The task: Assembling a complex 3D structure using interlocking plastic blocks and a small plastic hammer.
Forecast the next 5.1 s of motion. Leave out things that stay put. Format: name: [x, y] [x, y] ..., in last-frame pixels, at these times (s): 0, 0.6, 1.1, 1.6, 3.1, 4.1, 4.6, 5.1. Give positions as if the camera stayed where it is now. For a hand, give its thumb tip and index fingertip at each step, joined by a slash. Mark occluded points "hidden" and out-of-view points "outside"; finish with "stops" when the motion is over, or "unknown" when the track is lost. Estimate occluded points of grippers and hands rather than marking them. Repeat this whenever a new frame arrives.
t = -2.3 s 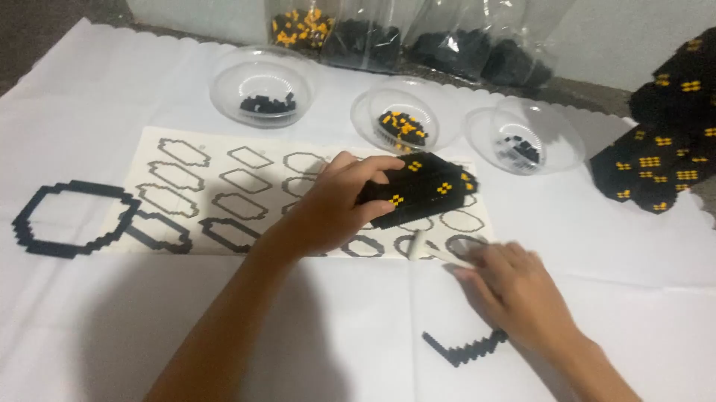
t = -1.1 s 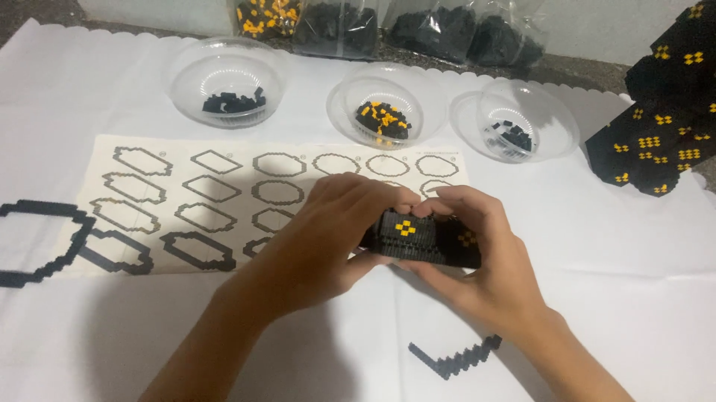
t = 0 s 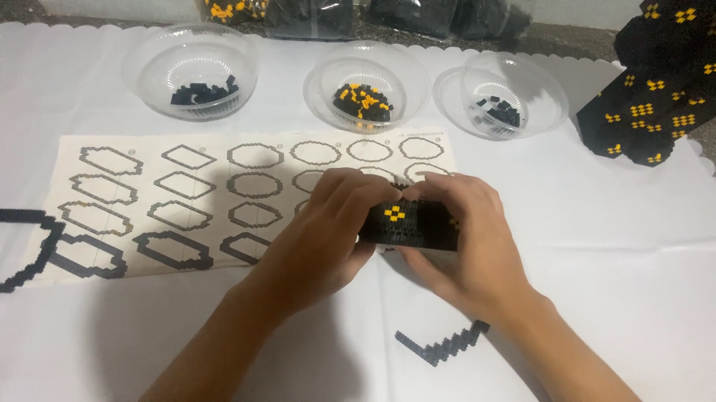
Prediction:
black and yellow hollow block assembly: [407, 221] [409, 216] [407, 194] [381, 205] [395, 187] [361, 239] [364, 242] [367, 241]
small white plastic hammer: hidden [393, 246] [393, 246] [393, 246] [393, 246] [350, 159] [308, 218] [337, 195]
left hand: [380, 244]/[391, 201] [369, 233]/[381, 200] [379, 212]/[384, 197] [380, 221]/[394, 198] [370, 222]/[394, 207] [325, 182]/[348, 169] [329, 246]/[341, 228] [341, 222]/[340, 181]
right hand: [406, 247]/[426, 180] [416, 249]/[421, 193] [408, 216]/[407, 183] [413, 228]/[415, 161] [424, 227]/[426, 177] [409, 282]/[386, 270] [393, 287]/[381, 269] [391, 285]/[382, 268]

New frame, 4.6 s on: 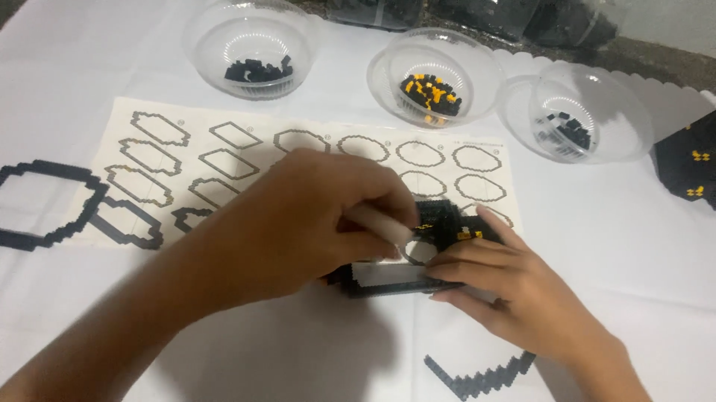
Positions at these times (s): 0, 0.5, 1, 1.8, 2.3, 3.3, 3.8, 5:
small white plastic hammer: [375, 222] [399, 199] [427, 210] [419, 226] [423, 226] [423, 223] [426, 221] [431, 225]
left hand: [389, 253]/[402, 236] [399, 227]/[403, 183] [426, 229]/[441, 203] [410, 242]/[438, 220] [413, 241]/[443, 229] [409, 238]/[438, 236] [417, 237]/[444, 237] [407, 242]/[438, 246]
right hand: [438, 301]/[427, 279] [436, 298]/[427, 278] [434, 301]/[426, 286] [434, 301]/[426, 288] [432, 302]/[423, 287] [425, 244]/[428, 234] [421, 248]/[434, 245] [423, 248]/[403, 228]

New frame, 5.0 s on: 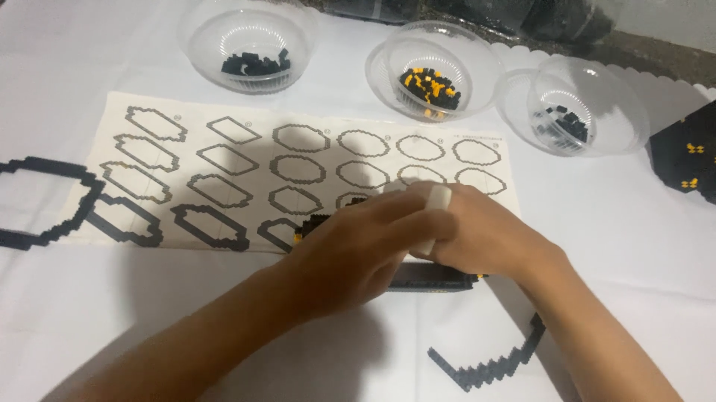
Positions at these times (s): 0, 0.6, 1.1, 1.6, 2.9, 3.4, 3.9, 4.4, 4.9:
small white plastic hammer: [431, 218] [415, 209] [419, 217] [414, 203] [411, 205] [409, 208] [412, 213] [417, 213] [421, 213]
left hand: [408, 235]/[441, 238] [411, 230]/[427, 231] [411, 236]/[432, 238] [408, 228]/[418, 230] [397, 235]/[412, 239] [391, 241]/[406, 243] [389, 242]/[403, 254] [404, 239]/[422, 243] [406, 233]/[418, 246]
right hand: [421, 242]/[401, 223] [412, 248]/[421, 234] [414, 251]/[430, 244] [411, 249]/[430, 246] [408, 248]/[411, 236] [410, 247]/[397, 217] [409, 253]/[398, 225] [418, 244]/[403, 237] [419, 242]/[394, 226]

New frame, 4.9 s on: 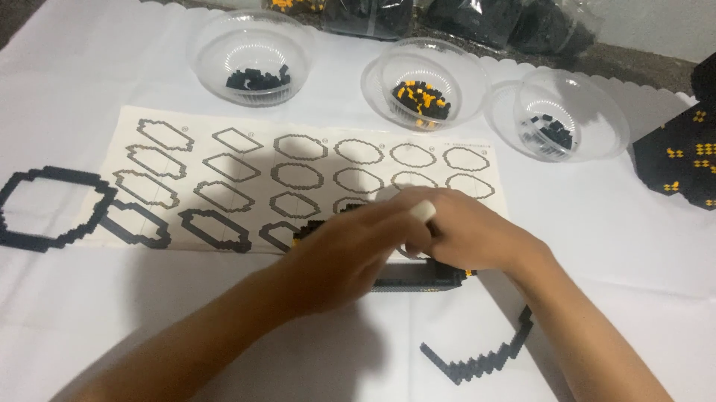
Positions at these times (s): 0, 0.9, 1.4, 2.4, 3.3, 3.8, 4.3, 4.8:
black and yellow hollow block assembly: [392, 250] [394, 252] [391, 252] [394, 250] [502, 153] [446, 201] [396, 170] [401, 213]
small white plastic hammer: [418, 213] [418, 212] [417, 211] [389, 213] [306, 220] [248, 225] stops
left hand: [404, 232]/[415, 244] [404, 243]/[407, 251] [399, 242]/[408, 248] [379, 231]/[406, 231] [349, 180]/[366, 149] [388, 219]/[406, 192] [375, 212]/[373, 178] [390, 233]/[386, 195]
right hand: [418, 244]/[393, 229] [418, 246]/[406, 247] [413, 244]/[396, 229] [409, 240]/[396, 223] [469, 192]/[404, 171] [497, 278]/[364, 254] [492, 190]/[484, 159] [442, 218]/[421, 190]

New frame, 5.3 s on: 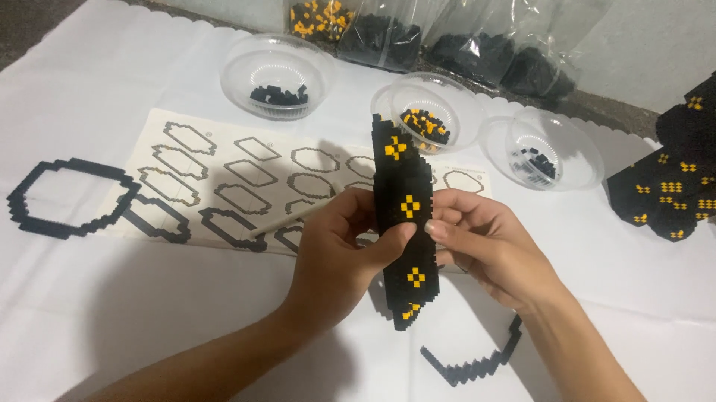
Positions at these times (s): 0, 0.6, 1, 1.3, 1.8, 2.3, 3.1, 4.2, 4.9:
black and yellow hollow block assembly: [404, 221] [408, 217] [397, 204] [399, 206] [384, 206] [385, 201] [383, 206] [392, 205] [392, 207]
left hand: [406, 238]/[399, 217] [407, 238]/[402, 218] [405, 229]/[391, 223] [406, 229]/[389, 228] [390, 213]/[381, 212] [391, 208]/[381, 206] [388, 220]/[379, 217] [393, 223]/[383, 223] [395, 229]/[382, 227]
right hand: [433, 229]/[418, 209] [438, 219]/[419, 206] [429, 226]/[417, 208] [425, 226]/[411, 202] [408, 236]/[402, 197] [405, 228]/[396, 199] [396, 264]/[384, 206] [424, 228]/[404, 222] [429, 231]/[408, 212]

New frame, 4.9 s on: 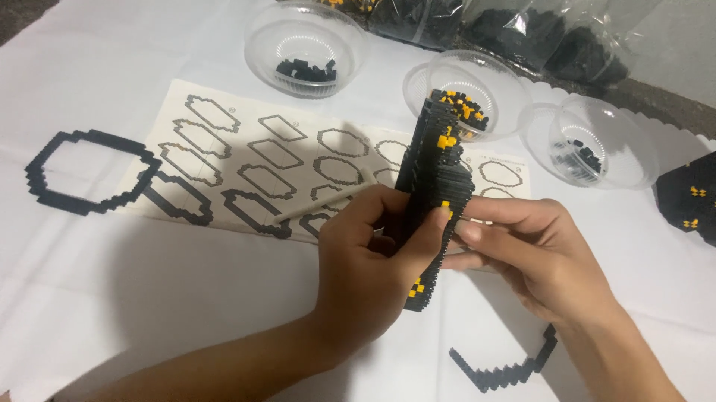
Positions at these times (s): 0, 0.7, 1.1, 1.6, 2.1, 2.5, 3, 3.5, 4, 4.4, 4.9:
black and yellow hollow block assembly: [433, 201] [432, 210] [443, 195] [448, 196] [443, 207] [444, 203] [444, 215] [448, 214] [442, 205] [446, 196] [453, 200]
left hand: [438, 226]/[423, 223] [440, 228]/[425, 229] [443, 203]/[440, 187] [439, 210]/[441, 194] [432, 212]/[439, 201] [449, 221]/[449, 183] [453, 236]/[449, 193] [454, 236]/[449, 193] [443, 217]/[435, 185] [447, 216]/[446, 187] [446, 225]/[450, 192]
right hand: [472, 229]/[448, 207] [463, 232]/[443, 219] [470, 228]/[453, 195] [459, 241]/[449, 183] [463, 220]/[448, 202] [464, 216]/[454, 202] [464, 215]/[448, 204] [463, 219]/[453, 209] [465, 216]/[453, 194] [460, 227]/[462, 193] [458, 240]/[463, 198]

